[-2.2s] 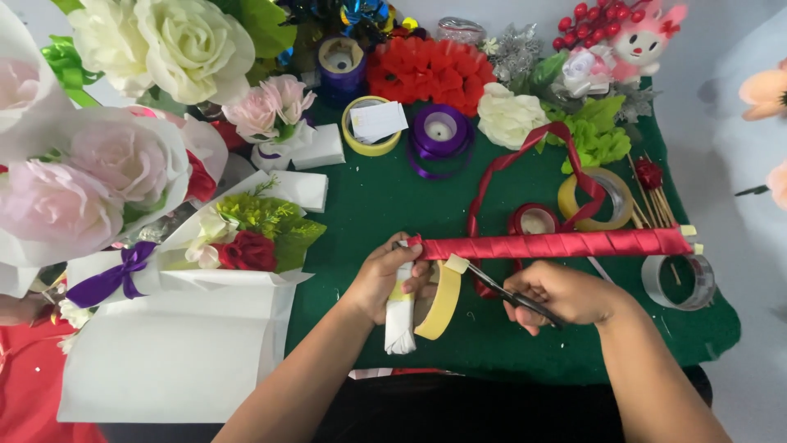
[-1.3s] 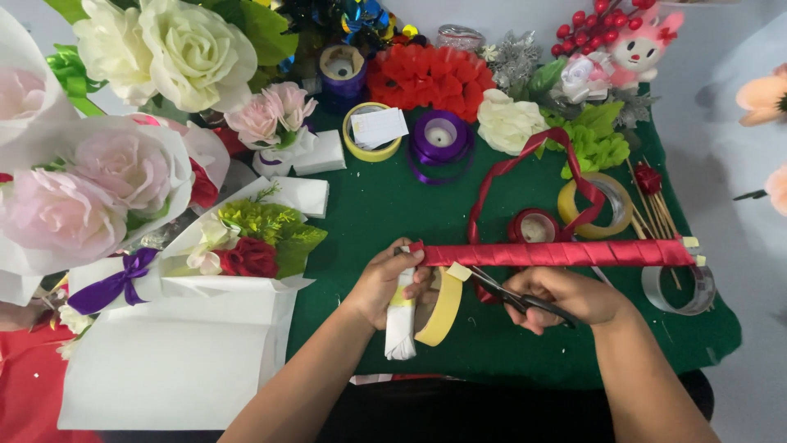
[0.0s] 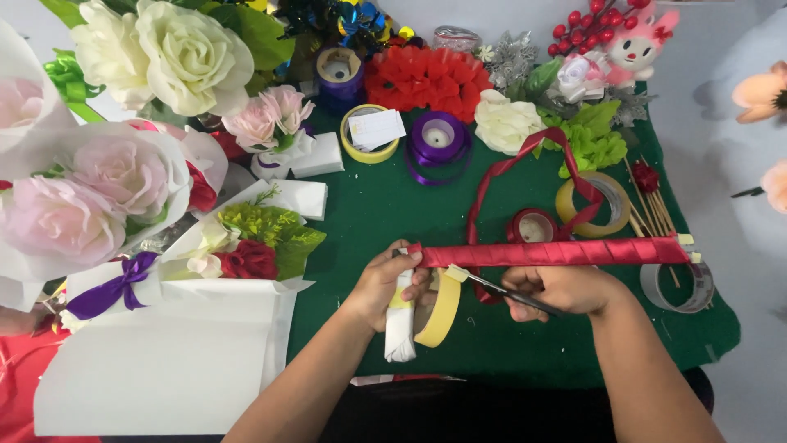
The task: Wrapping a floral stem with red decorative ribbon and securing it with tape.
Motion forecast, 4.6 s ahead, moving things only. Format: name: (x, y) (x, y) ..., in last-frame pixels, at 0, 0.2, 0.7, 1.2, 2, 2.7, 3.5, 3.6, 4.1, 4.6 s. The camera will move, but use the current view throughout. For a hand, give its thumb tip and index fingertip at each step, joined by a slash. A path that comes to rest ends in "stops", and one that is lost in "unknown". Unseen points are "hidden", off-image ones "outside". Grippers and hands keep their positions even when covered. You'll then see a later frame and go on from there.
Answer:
black-handled scissors: (507, 293) (508, 293) (509, 293) (514, 294) (563, 304) (566, 306) (566, 301) (565, 304) (570, 324) (506, 300)
right hand: (500, 319)/(518, 313) (502, 319)/(518, 311) (502, 320)/(512, 309) (511, 337)/(511, 311) (551, 309)/(542, 293) (700, 283)/(704, 276) (591, 317)/(580, 284) (584, 327)/(578, 290) (570, 355)/(561, 329) (496, 318)/(501, 310)

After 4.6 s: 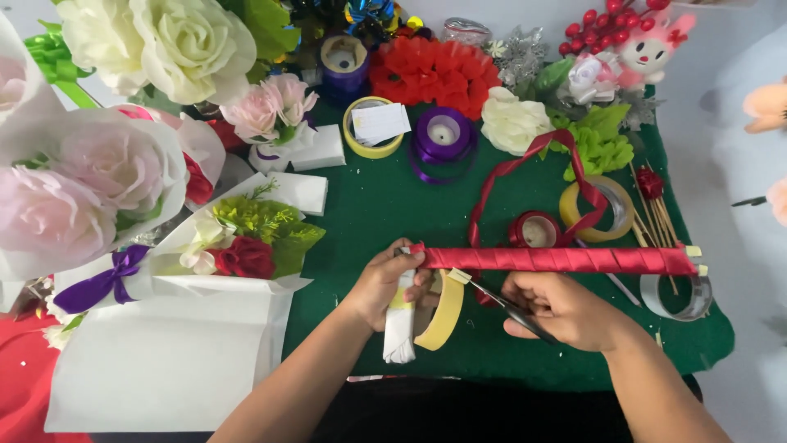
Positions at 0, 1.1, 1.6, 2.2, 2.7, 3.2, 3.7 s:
black-handled scissors: (507, 306) (501, 300) (501, 299) (505, 300) (516, 299) (586, 312) (594, 310)
right hand: (496, 326)/(502, 316) (497, 321)/(494, 303) (501, 323)/(499, 304) (499, 319)/(503, 307) (508, 320)/(515, 307) (588, 318)/(582, 296) (554, 321)/(551, 317)

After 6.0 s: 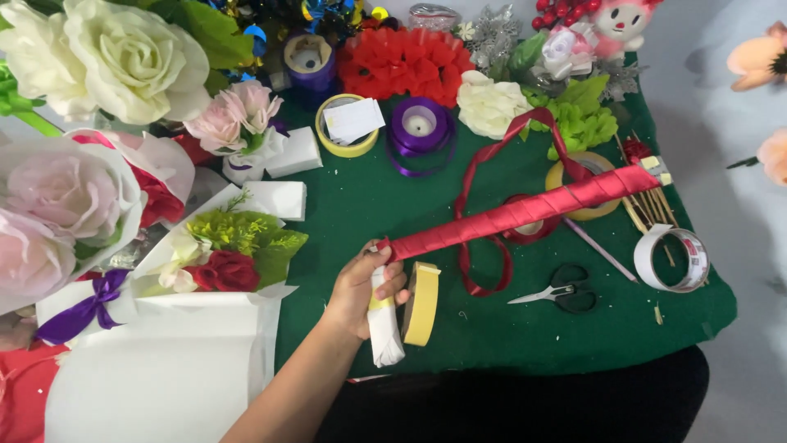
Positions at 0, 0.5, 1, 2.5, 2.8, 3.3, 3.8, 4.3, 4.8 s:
red ribbon-wrapped stem with white handle: (516, 214) (514, 211) (505, 184) (570, 309) (561, 301) (497, 310) (564, 302) (557, 296) (513, 327)
left hand: (388, 252)/(385, 253) (389, 255)/(384, 256) (376, 246)/(372, 252) (437, 328)/(414, 334) (435, 329)/(412, 335) (432, 327)/(411, 330) (436, 332)/(414, 337) (428, 330)/(411, 333) (422, 317)/(401, 320)

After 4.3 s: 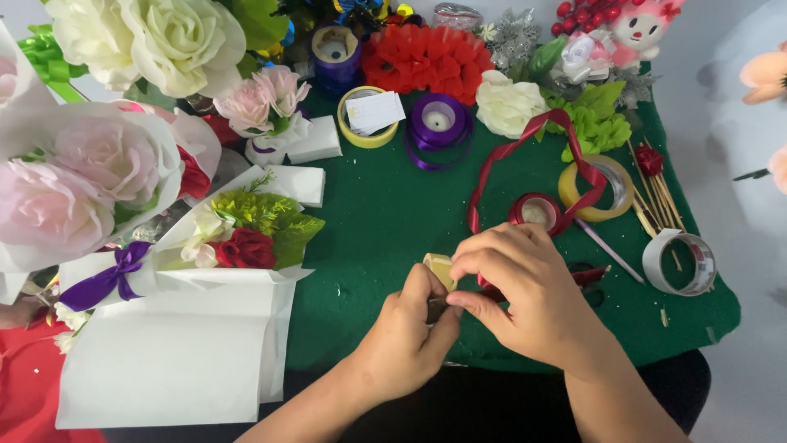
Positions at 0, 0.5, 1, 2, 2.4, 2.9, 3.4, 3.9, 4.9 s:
red ribbon-wrapped stem with white handle: (583, 277) (538, 305) (537, 330) (523, 326) (519, 325) (519, 326) (534, 332) (544, 334) (508, 311)
black-handled scissors: (590, 295) (590, 295) (585, 286) (527, 315) (519, 309) (515, 304) (519, 300) (570, 277) (580, 274)
right hand: (446, 297)/(453, 270) (620, 279)/(609, 266) (607, 301)/(601, 278) (521, 342)/(532, 314) (517, 338)/(526, 314) (520, 327)/(524, 314) (515, 325)/(522, 307) (586, 295)/(573, 280) (472, 294)/(457, 287)

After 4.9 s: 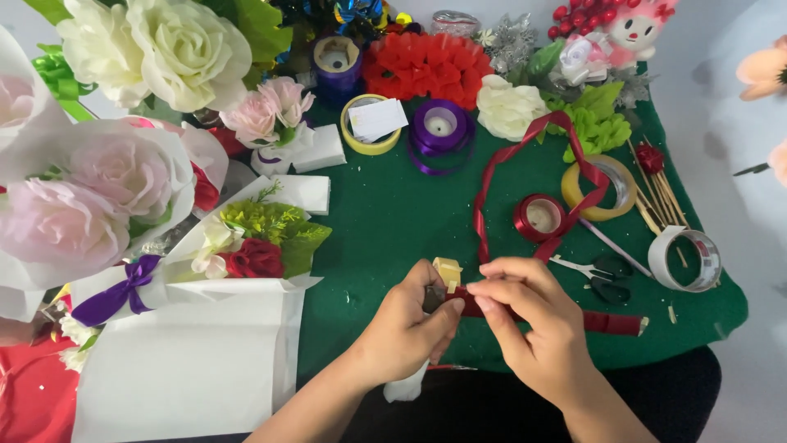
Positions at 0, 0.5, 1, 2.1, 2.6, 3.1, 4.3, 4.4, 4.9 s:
red ribbon-wrapped stem with white handle: (523, 313) (577, 318) (575, 320) (510, 313) (510, 308) (505, 309) (520, 260) (519, 244) (489, 203)
left hand: (458, 301)/(440, 302) (459, 298)/(438, 304) (459, 303)/(440, 307) (458, 311)/(449, 282) (458, 303)/(446, 244) (455, 312)/(450, 249) (429, 273)/(415, 230) (411, 261)/(399, 221) (380, 253)/(377, 239)
right hand: (487, 297)/(472, 290) (467, 291)/(452, 284) (463, 300)/(451, 290) (461, 297)/(449, 297) (479, 297)/(471, 295) (458, 298)/(454, 294) (473, 373)/(476, 379) (451, 357)/(445, 334) (450, 312)/(452, 309)

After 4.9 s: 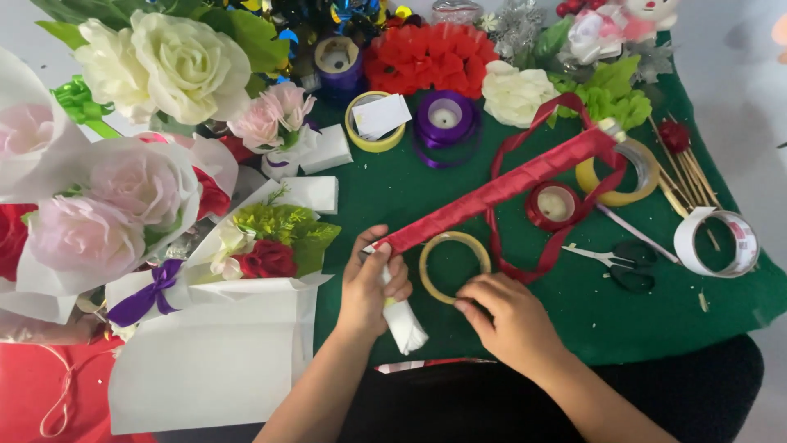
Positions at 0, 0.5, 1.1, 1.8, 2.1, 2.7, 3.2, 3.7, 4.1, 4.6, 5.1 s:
red ribbon-wrapped stem with white handle: (494, 192) (502, 188) (493, 192) (481, 183) (467, 191) (452, 176) (444, 177) (445, 169) (434, 174) (434, 174) (415, 187)
yellow masking tape roll: (455, 267) (515, 237) (498, 239) stops
left hand: (386, 247)/(383, 233) (382, 245)/(384, 235) (385, 245)/(383, 241) (357, 265)/(373, 241) (376, 273)/(395, 251) (385, 257)/(446, 271) (397, 265)/(440, 288) (397, 257)/(452, 263) (396, 255)/(442, 271) (383, 250)/(444, 252) (382, 246)/(428, 250)
right hand: (459, 304)/(461, 301) (510, 279)/(518, 264) (423, 332)/(425, 297) (409, 350)/(411, 313) (430, 339)/(434, 311) (475, 353)/(466, 331) (479, 368)/(470, 341) (480, 367)/(470, 340) (479, 369)/(468, 344) (481, 371)/(471, 345) (475, 376)/(463, 352)

